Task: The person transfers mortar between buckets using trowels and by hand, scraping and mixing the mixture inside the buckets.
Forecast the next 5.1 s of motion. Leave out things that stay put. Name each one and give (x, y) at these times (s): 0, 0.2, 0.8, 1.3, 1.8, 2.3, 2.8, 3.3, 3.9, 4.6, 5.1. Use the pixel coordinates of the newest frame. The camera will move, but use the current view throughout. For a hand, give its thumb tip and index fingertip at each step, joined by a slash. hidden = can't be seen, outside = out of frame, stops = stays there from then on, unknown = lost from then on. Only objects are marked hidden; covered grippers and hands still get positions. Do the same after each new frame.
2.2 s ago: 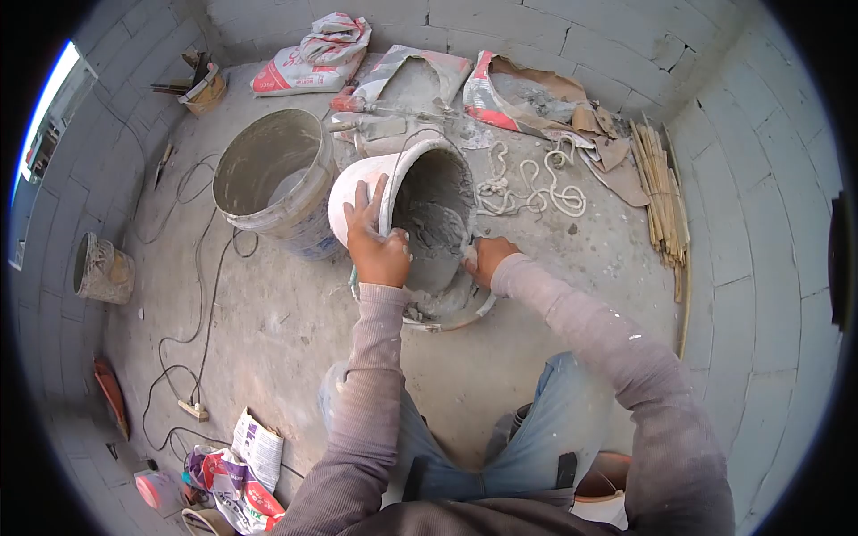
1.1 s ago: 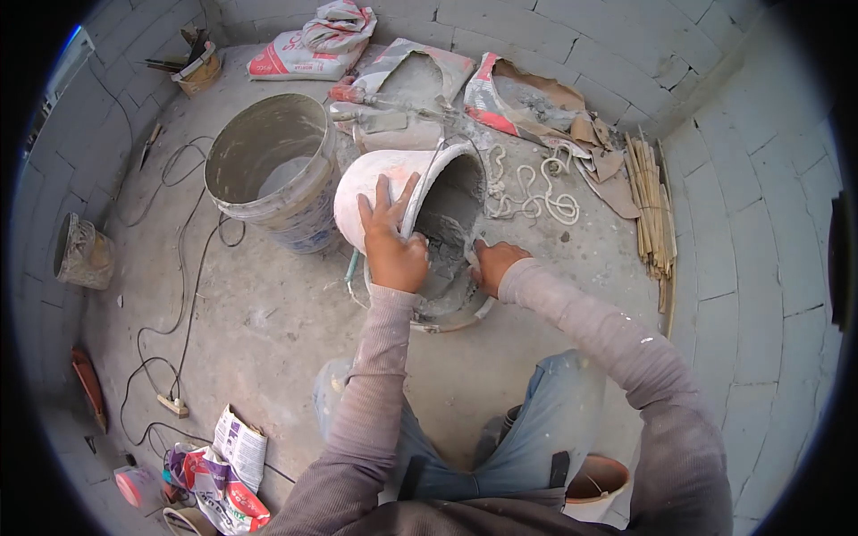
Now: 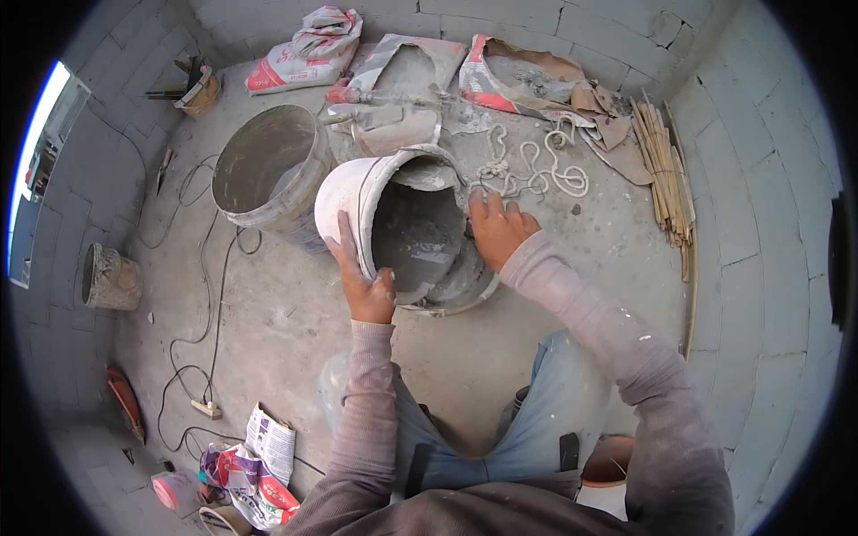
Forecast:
pinkish-white mortar bucket: (393, 224) (395, 217) (386, 224) (387, 221) (376, 211) (391, 215) (400, 220) (382, 229) (407, 232) (413, 231) (417, 226)
wooden-handled trowel: (453, 185) (438, 178) (429, 225) (378, 191) (424, 216) (436, 166) (383, 207) (381, 249) (391, 282) (408, 293) (406, 282)
left hand: (384, 272)/(348, 212) (379, 272)/(348, 212) (347, 275)/(335, 248) (353, 273)/(341, 250) (346, 269)/(326, 241) (354, 269)/(335, 241) (354, 280)/(338, 248) (336, 274)/(320, 251) (356, 272)/(358, 268) (375, 262)/(373, 256) (375, 254)/(364, 231)
right hand: (485, 229)/(486, 203) (468, 211)/(464, 189) (430, 248)/(436, 251) (380, 252)/(386, 231) (428, 244)/(428, 243) (438, 211)/(444, 212) (408, 261)/(412, 219) (411, 285)/(412, 259) (425, 313)/(418, 279) (451, 318)/(437, 288) (444, 311)/(443, 281)

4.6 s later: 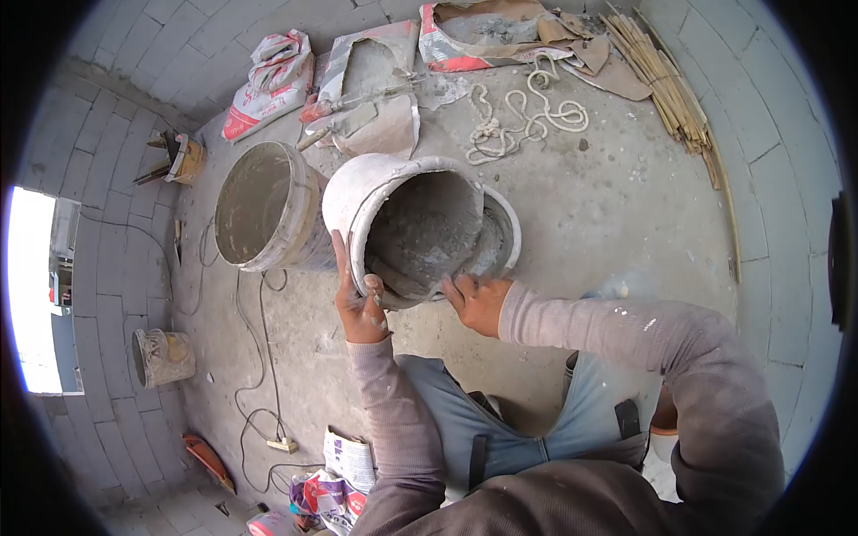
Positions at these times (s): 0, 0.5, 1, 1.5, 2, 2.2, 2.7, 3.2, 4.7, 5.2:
pinkish-white mortar bucket: (402, 228) (406, 221) (410, 222) (424, 215) (431, 212) (435, 212) (429, 210) (409, 212) (398, 224) (402, 227)
wooden-handled trowel: (422, 289) (413, 281) (423, 241) (449, 189) (478, 219) (476, 230) (499, 220) (495, 235) (443, 195) (441, 249)
left hand: (372, 273)/(371, 266) (370, 264)/(356, 243) (373, 263)/(366, 243) (410, 247)/(392, 214) (431, 256)/(408, 222) (441, 258)/(416, 224) (426, 249)/(403, 217) (401, 250)/(378, 224) (394, 290)/(351, 263) (393, 299)/(347, 260)
right hand: (473, 301)/(451, 276) (460, 300)/(451, 268) (461, 264)/(455, 243) (480, 214)/(476, 190) (481, 223)/(493, 224) (492, 237)/(500, 231) (539, 252)/(536, 225) (505, 253)/(513, 237) (468, 223)/(469, 208) (449, 258)/(465, 249)

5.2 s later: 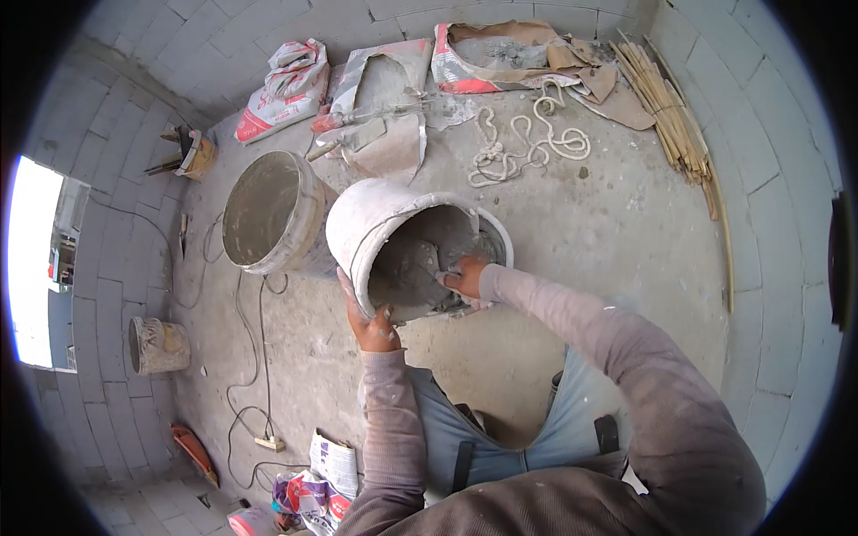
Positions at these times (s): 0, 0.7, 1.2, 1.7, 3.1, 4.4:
pinkish-white mortar bucket: (399, 245) (380, 216) (382, 216) (372, 228) (341, 232) (385, 221)
wooden-handled trowel: (436, 268) (472, 264) (484, 219) (462, 285) (482, 259) hidden
left hand: (386, 311)/(346, 271) (368, 281)/(346, 239) (373, 274)/(365, 235) (358, 281)/(331, 248) (331, 286)/(315, 274) (372, 278)/(352, 256)
right hand: (442, 277)/(459, 269) (507, 292)/(507, 268) (497, 259)/(507, 238) (463, 290)/(477, 287) (509, 294)/(515, 273) (351, 229)/(365, 214)

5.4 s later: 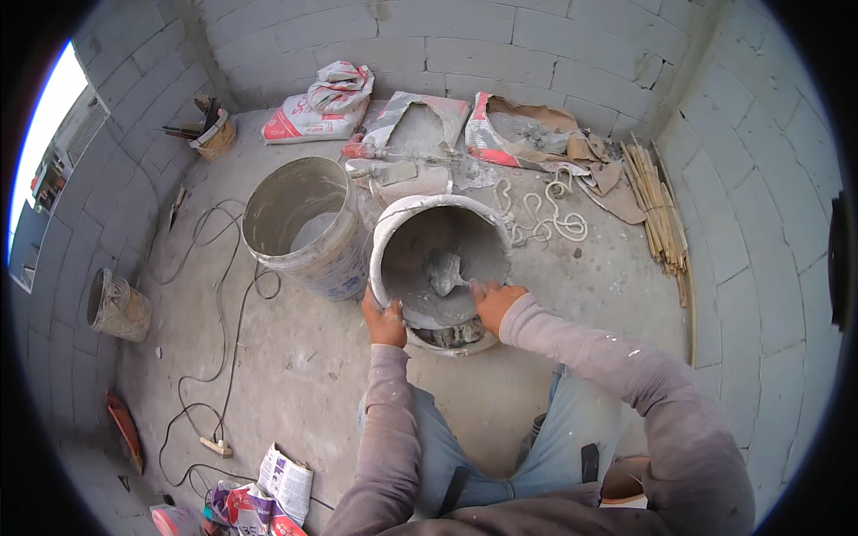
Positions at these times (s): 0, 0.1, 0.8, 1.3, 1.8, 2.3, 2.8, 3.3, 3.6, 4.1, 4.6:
pinkish-white mortar bucket: (440, 261) (437, 258) (443, 260) (447, 260) (457, 260) (456, 257) (455, 257) (458, 260) (458, 262) (450, 264) (402, 202)
wooden-handled trowel: (453, 276) (438, 270) (443, 234) (446, 246) (449, 265) (458, 263) (469, 265) (487, 282) (464, 299) (440, 295) (531, 305)
left hand: (394, 300)/(379, 278) (393, 299)/(381, 277) (401, 300)/(388, 276) (406, 298)/(393, 273) (411, 303)/(400, 258) (412, 298)/(401, 254) (420, 300)/(407, 257) (426, 306)/(410, 265) (424, 308)/(408, 273) (411, 305)/(401, 288) (376, 247)/(371, 246)
right hand: (487, 308)/(476, 284) (482, 303)/(470, 278) (472, 287)/(470, 256) (471, 297)/(471, 265) (484, 308)/(476, 278) (486, 305)/(483, 278) (496, 309)/(495, 281) (494, 297)/(497, 287) (477, 306)/(476, 308) (467, 303)/(453, 315) (553, 328)/(539, 321)

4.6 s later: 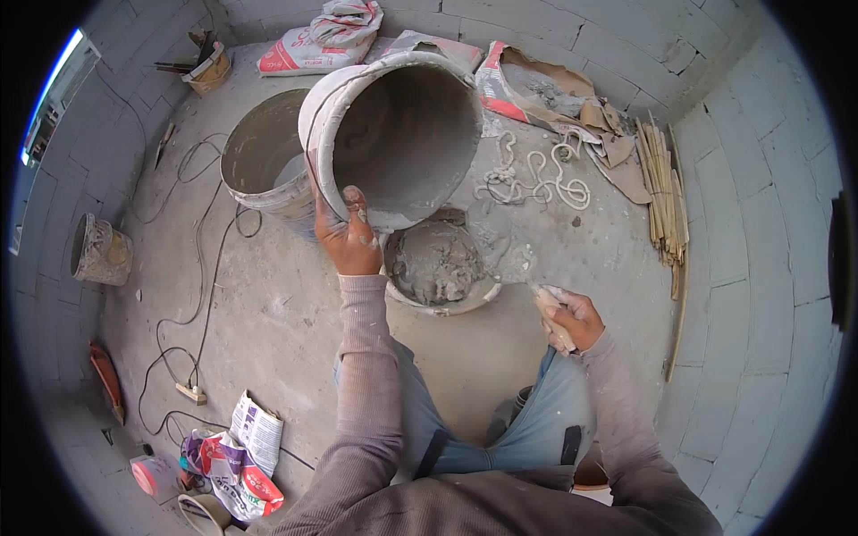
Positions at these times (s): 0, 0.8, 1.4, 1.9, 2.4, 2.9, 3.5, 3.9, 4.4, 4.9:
pinkish-white mortar bucket: (391, 141) (358, 169) (381, 165) (383, 166) (380, 166) (377, 156) (412, 176) (425, 172) (448, 170) (464, 178)
wooden-handled trowel: (526, 275) (483, 264) (480, 310) (488, 336) (517, 319) (502, 355) (403, 162) (447, 153) (427, 151) (449, 173)
left hand: (355, 191)/(350, 190) (328, 216)/(325, 215) (350, 205)/(328, 183) (358, 200)/(333, 178) (353, 207)/(319, 179) (338, 206)/(337, 204) (361, 212)/(354, 199) (377, 220)/(370, 209) (382, 221)/(378, 221) (393, 223)/(390, 215)
right hand: (546, 305)/(532, 293) (514, 310)/(513, 281) (497, 365)/(506, 343) (508, 392)/(513, 381) (523, 374)/(522, 367) (512, 378)/(511, 399) (477, 194)/(465, 158) (483, 209)/(480, 183) (462, 226)/(473, 182) (508, 239)/(496, 193)

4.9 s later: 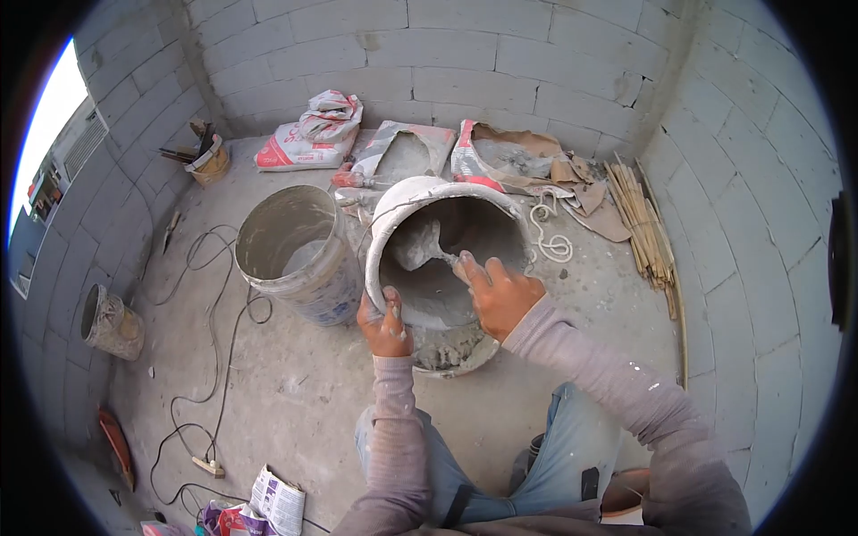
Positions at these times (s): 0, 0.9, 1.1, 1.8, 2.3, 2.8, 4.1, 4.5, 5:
pinkish-white mortar bucket: (445, 251) (429, 228) (427, 228) (429, 234) (441, 239) (331, 234) (300, 424) (298, 421) (296, 415)
wooden-handled trowel: (432, 248) (443, 258) (482, 232) (435, 277) (431, 293) (508, 318) (464, 306) (468, 328) (440, 320)
left hand: (393, 294)/(390, 288) (380, 287)/(364, 254) (378, 289)/(362, 254) (365, 302)/(355, 290) (393, 294)/(387, 281) (291, 305)/(289, 298) (281, 464)/(291, 463) (275, 456)/(282, 458) (275, 448)/(280, 448)
right hand: (486, 293)/(471, 258) (475, 301)/(475, 265) (491, 278)/(497, 243) (462, 292)/(447, 298) (468, 305)/(447, 323) (553, 346)/(536, 343) (481, 308)/(478, 295) (475, 326)/(493, 324) (476, 320)/(476, 308)

